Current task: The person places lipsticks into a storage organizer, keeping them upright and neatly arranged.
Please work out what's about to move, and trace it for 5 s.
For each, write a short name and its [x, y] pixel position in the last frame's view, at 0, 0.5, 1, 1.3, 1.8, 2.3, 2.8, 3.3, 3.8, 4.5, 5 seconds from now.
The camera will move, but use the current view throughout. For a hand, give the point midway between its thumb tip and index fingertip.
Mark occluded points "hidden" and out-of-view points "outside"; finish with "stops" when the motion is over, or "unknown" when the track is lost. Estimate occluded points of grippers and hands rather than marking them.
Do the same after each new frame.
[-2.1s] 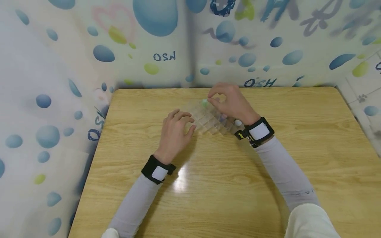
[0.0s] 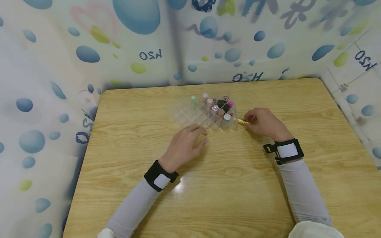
gold lipstick tube: [244, 123] [245, 123] [245, 126] [243, 129] [235, 135] [218, 140] [213, 141] [214, 140] [214, 138] [212, 137] [211, 126]
left hand: [203, 138] [203, 138] [203, 138] [203, 138] [204, 138] [206, 140] [207, 142] [207, 143] [209, 144] [208, 141] [190, 125]
right hand: [242, 123] [243, 124] [246, 126] [244, 130] [236, 135] [220, 142] [215, 143] [214, 141] [210, 140] [207, 136] [208, 124]

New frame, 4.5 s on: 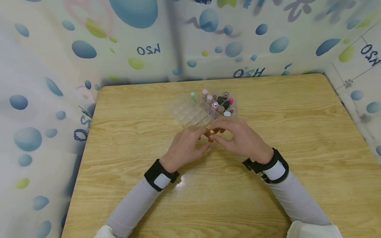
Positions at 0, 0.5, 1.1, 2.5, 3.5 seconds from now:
gold lipstick tube: [211, 135] [211, 124] [203, 106] [196, 99] [196, 101]
left hand: [207, 139] [189, 122] [179, 118] stops
right hand: [206, 134] [208, 122] [199, 102] [193, 97] [192, 102]

